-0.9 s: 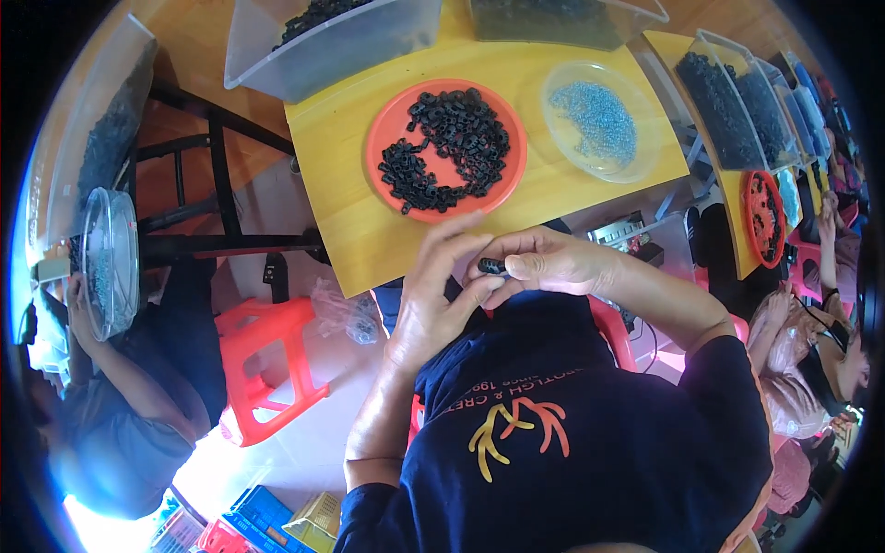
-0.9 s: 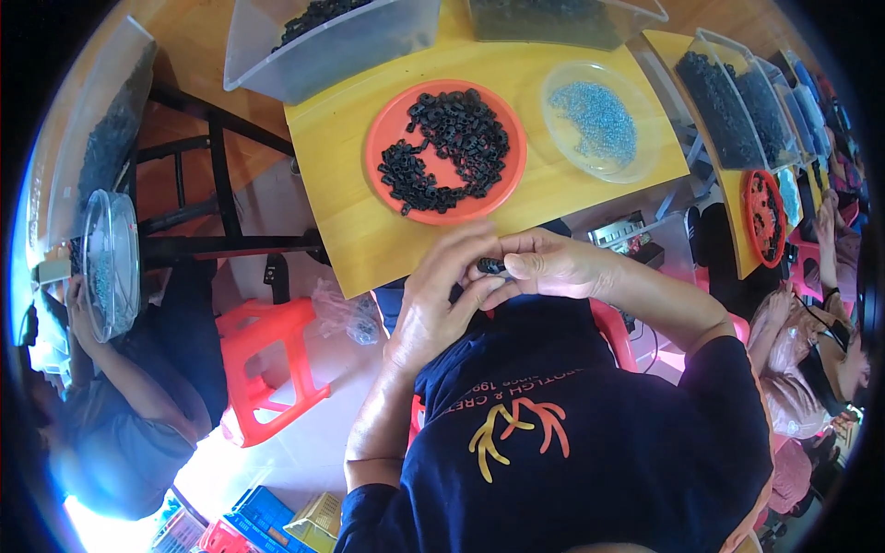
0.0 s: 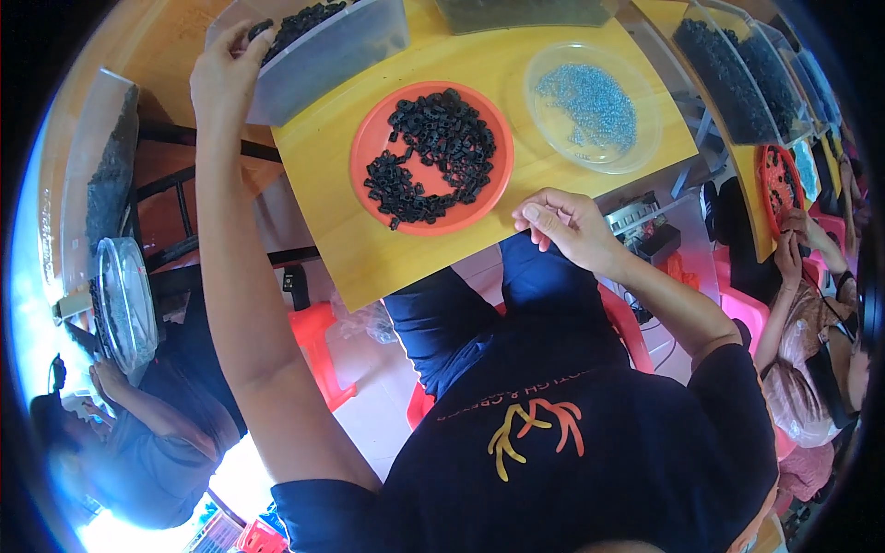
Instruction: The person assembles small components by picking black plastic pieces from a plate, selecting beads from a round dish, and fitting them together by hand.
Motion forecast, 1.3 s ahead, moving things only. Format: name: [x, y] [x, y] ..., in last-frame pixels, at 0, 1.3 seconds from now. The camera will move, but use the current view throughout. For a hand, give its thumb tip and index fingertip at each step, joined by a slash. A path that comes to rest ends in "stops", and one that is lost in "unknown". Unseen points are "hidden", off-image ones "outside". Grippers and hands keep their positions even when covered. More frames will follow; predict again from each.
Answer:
left hand: [271, 33]/[249, 27] [413, 189]/[411, 177]

